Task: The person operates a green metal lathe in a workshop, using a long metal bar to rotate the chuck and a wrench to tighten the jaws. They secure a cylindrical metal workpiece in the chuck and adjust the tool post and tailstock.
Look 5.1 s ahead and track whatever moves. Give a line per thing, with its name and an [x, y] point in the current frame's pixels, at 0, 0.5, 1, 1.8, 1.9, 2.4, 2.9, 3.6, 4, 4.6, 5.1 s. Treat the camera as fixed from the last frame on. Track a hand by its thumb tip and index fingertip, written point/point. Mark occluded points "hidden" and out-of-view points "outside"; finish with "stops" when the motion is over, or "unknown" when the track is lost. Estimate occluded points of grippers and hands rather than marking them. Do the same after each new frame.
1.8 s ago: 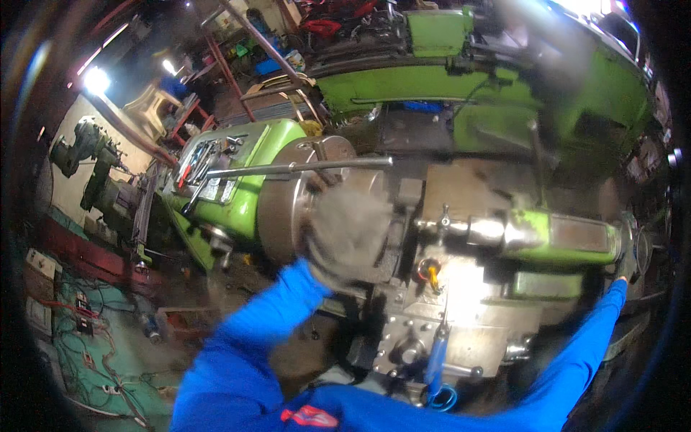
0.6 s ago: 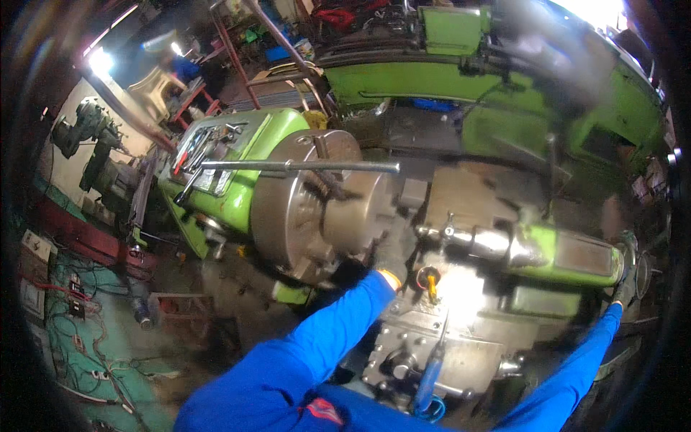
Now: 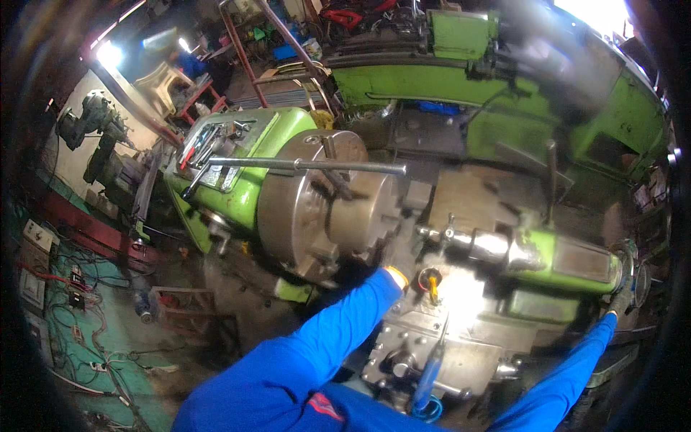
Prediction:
long-handled steel chuck key: [306, 165] [306, 165] [294, 164] [397, 218] [402, 203] [396, 122] [358, 130] [386, 215] [362, 124] [381, 223] [334, 229]
tailstock handwheel: [636, 279] [632, 278] [627, 292] stops
left hand: [407, 223]/[416, 219] [415, 270]/[415, 249] [348, 161]/[328, 156] [396, 171]/[391, 160] [391, 162]/[377, 150] [370, 147]/[372, 131] [366, 148]/[363, 144] [350, 145]/[355, 140] [355, 175]/[360, 154] [357, 148]/[362, 142] [370, 120]/[384, 108]
right hand: [631, 275]/[628, 275] [628, 272]/[627, 270] [531, 329]/[536, 316] [494, 350]/[501, 336] [492, 350]/[500, 337] [491, 355]/[498, 344] stops

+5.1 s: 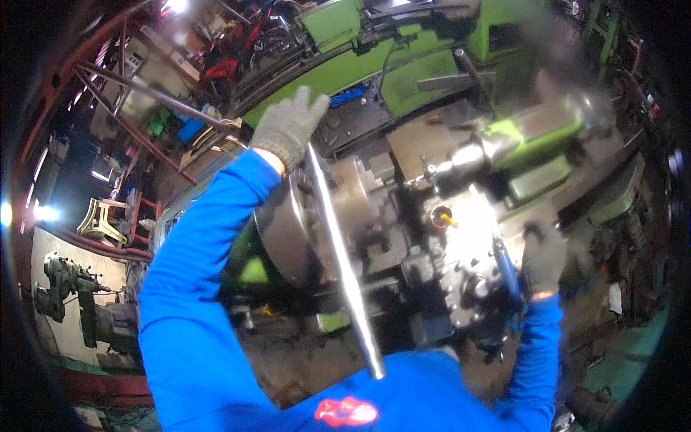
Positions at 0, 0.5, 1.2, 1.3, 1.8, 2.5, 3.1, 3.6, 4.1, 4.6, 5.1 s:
long-handled steel chuck key: [335, 232] [280, 219] [299, 142] [296, 145] [371, 191] [292, 150] [320, 237] [327, 117] [367, 130] [366, 219] [329, 120]
left hand: [305, 125]/[310, 109] [317, 163]/[309, 146] [322, 179]/[314, 169] [329, 161]/[312, 156] [309, 134]/[305, 115] [341, 156]/[331, 119] [318, 137]/[309, 118] [313, 150]/[307, 142] [311, 165]/[310, 152] [324, 123]/[317, 142] [345, 148]/[309, 132]
right hand: [530, 233]/[529, 222] [529, 231]/[526, 218] [529, 233]/[525, 220] [528, 232]/[525, 220] [525, 229]/[524, 219] [528, 230]/[526, 218] [527, 230]/[525, 218] [527, 230]/[525, 219] [530, 231]/[527, 218] [531, 230]/[529, 217] [535, 216]/[536, 205]

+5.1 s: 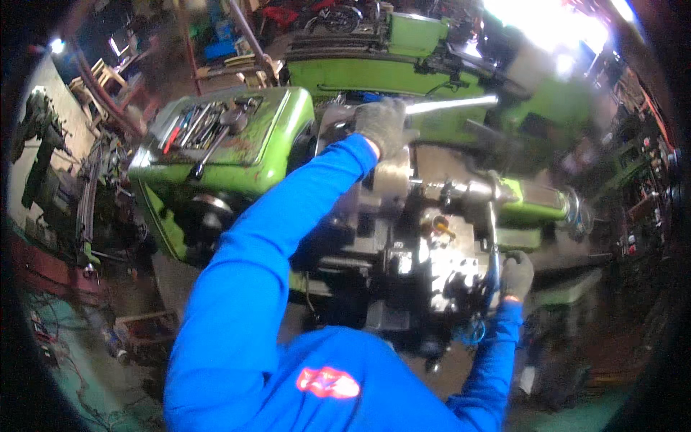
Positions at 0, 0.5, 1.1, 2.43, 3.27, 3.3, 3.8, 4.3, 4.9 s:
long-handled steel chuck key: [416, 108] [423, 112] [416, 110] [433, 127] [432, 143] stops
left hand: [418, 133]/[396, 106] [413, 131]/[399, 112] [402, 129]/[386, 106] [402, 132]/[387, 117] [423, 222]/[423, 214] [425, 224]/[425, 216] [413, 190]/[416, 193] [407, 189]/[411, 189] [407, 186]/[414, 186]
right hand: [513, 258]/[514, 252] [511, 260]/[514, 253] [502, 254]/[500, 249] [503, 258]/[502, 250] [505, 264]/[503, 261] stops

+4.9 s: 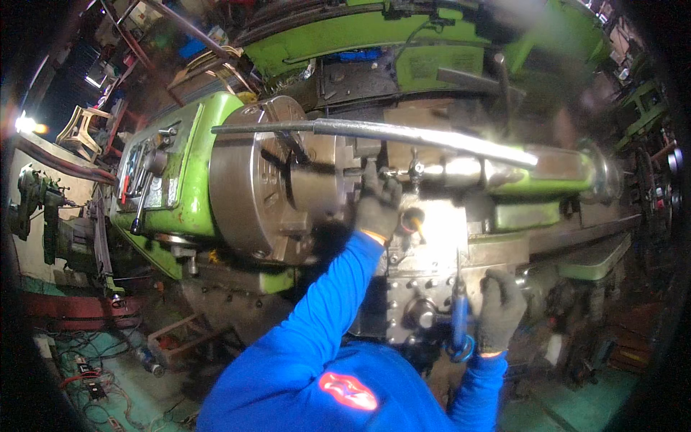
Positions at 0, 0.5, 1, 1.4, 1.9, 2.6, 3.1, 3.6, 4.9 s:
long-handled steel chuck key: [370, 131] [370, 131] [371, 126] [373, 98] [374, 101] [283, 179] [280, 100] [282, 100] [376, 117]
left hand: [368, 171]/[376, 170] [368, 185]/[376, 179] [353, 150]/[310, 121] [343, 113]/[299, 111] [322, 79]/[302, 101] [300, 119]/[315, 70] [343, 93]/[350, 78] [356, 161]/[345, 155] [297, 97]/[296, 93]
right hand: [492, 282]/[489, 273] [492, 280]/[490, 271] [493, 271]/[492, 263] stops

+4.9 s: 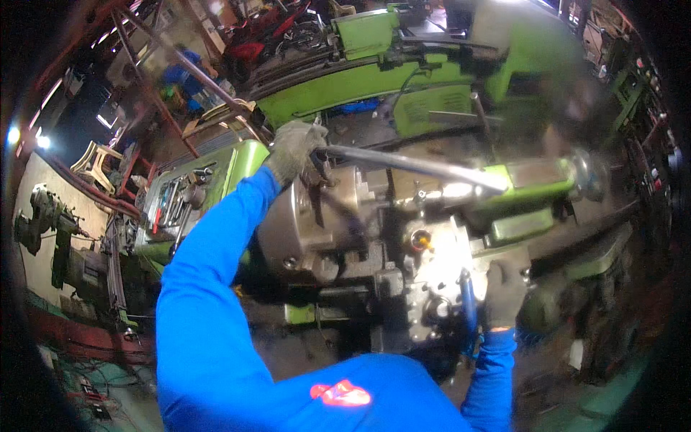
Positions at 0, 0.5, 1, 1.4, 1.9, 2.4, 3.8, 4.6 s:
long-handled steel chuck key: [383, 159] [297, 217] [311, 147] [321, 135] [282, 156] [275, 169] [281, 162] [276, 164]
left hand: [322, 145]/[321, 142] [330, 142]/[319, 109] [354, 183]/[357, 177] [343, 177]/[341, 151] [376, 160]/[349, 127] [342, 133]/[321, 114] [331, 153]/[322, 147] [330, 155]/[322, 148]

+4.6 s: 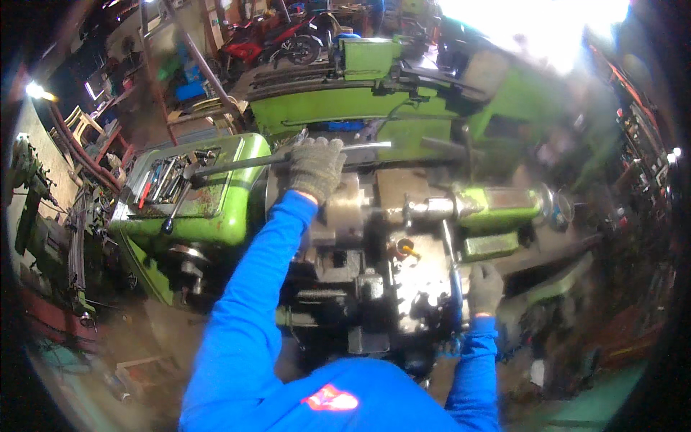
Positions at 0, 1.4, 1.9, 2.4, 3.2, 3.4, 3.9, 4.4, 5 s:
left hand: [343, 158]/[336, 150] [389, 250]/[386, 241] [368, 219]/[376, 221] [360, 227]/[364, 221] [366, 210]/[371, 217] [370, 217]/[369, 221] [364, 244]/[358, 230] [369, 210]/[376, 213] [372, 212]/[372, 214]
right hand: [477, 267]/[477, 268] [513, 265]/[508, 264] [551, 227]/[554, 228] [543, 226]/[556, 211] [543, 238]/[545, 235] [545, 240]/[546, 237] [547, 219]/[554, 218] [565, 193]/[566, 190] [556, 196]/[556, 196]

